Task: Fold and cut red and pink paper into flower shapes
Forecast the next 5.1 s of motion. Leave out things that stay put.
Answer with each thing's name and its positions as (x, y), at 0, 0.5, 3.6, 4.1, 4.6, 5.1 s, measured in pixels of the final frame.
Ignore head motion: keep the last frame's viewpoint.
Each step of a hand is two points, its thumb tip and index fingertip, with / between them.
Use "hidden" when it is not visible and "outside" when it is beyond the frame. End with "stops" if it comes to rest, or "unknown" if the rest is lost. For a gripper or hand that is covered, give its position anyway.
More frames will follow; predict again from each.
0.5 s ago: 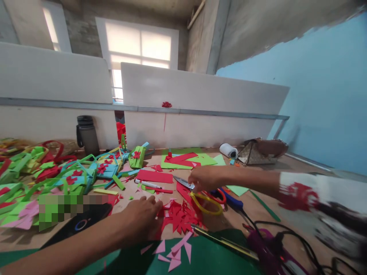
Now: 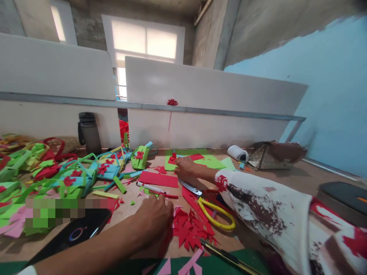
large lime green paper sheet: (194, 159) (194, 159) (129, 194) (76, 183) (77, 182) (103, 193)
pile of red paper scraps: (188, 228) (188, 228) hidden (199, 203) stops
left hand: (165, 220)/(168, 214) (162, 214)/(167, 212) (92, 172)/(84, 189) (53, 156)/(43, 173) (51, 154)/(45, 168) (74, 164)/(72, 177)

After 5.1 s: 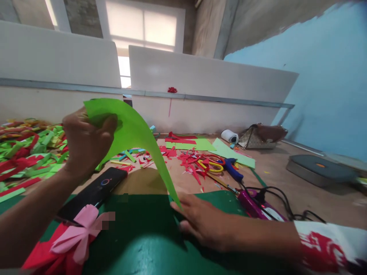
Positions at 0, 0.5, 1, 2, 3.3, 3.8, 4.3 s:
large lime green paper sheet: (135, 136) (169, 176) (160, 192) (171, 190) (169, 214) (171, 216) (179, 226)
left hand: (116, 119)/(115, 127) (151, 144)/(156, 144) (195, 220)/(201, 218) (115, 181)/(128, 175) (160, 250)/(163, 267) unknown
right hand: (181, 211)/(173, 195) (181, 211)/(190, 158) (202, 264)/(216, 183) (210, 216)/(198, 217) (209, 204)/(193, 221) (224, 243)/(222, 241) (223, 251)/(199, 213)

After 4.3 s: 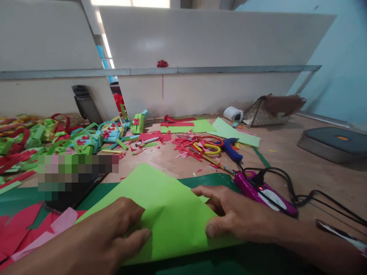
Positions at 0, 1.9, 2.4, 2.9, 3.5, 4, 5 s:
large lime green paper sheet: (161, 214) (166, 214) (161, 209) (153, 209) (156, 209) (158, 211) (158, 220)
right hand: (206, 239)/(187, 199) (222, 212)/(212, 205) (213, 256)/(199, 227) (200, 184)/(194, 181) (170, 180)/(180, 182) (169, 172)/(171, 169) (170, 170)/(178, 175)

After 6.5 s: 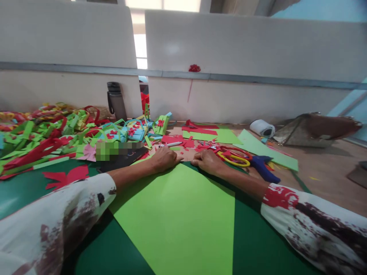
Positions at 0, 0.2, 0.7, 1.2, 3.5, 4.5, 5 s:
large lime green paper sheet: (181, 218) (182, 215) (173, 212) (172, 210) hidden (187, 197) (172, 208)
left hand: (177, 161)/(175, 156) (178, 161)/(177, 155) (177, 157)/(168, 157) (171, 157)/(170, 151) (185, 177)/(181, 171) (149, 217)/(159, 208) (167, 263)/(182, 258)
right hand: (191, 163)/(191, 159) (192, 163)/(192, 158) (187, 162)/(187, 156) (197, 189)/(195, 177) unknown

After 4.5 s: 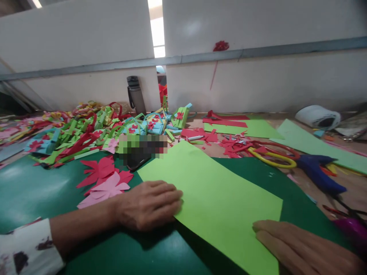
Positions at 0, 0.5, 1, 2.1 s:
large lime green paper sheet: (212, 200) (196, 211) (189, 207) (185, 212)
left hand: (171, 216)/(180, 208) (192, 270)/(208, 267) (204, 232)/(183, 247) (192, 209)/(179, 217)

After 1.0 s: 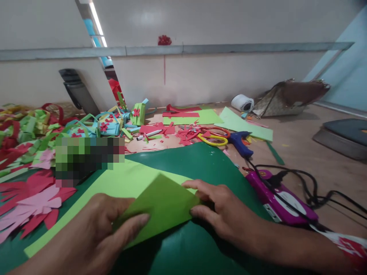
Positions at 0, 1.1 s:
left hand: (144, 219)/(125, 241) (143, 202)/(132, 213)
right hand: (195, 207)/(179, 187) (206, 229)/(198, 216)

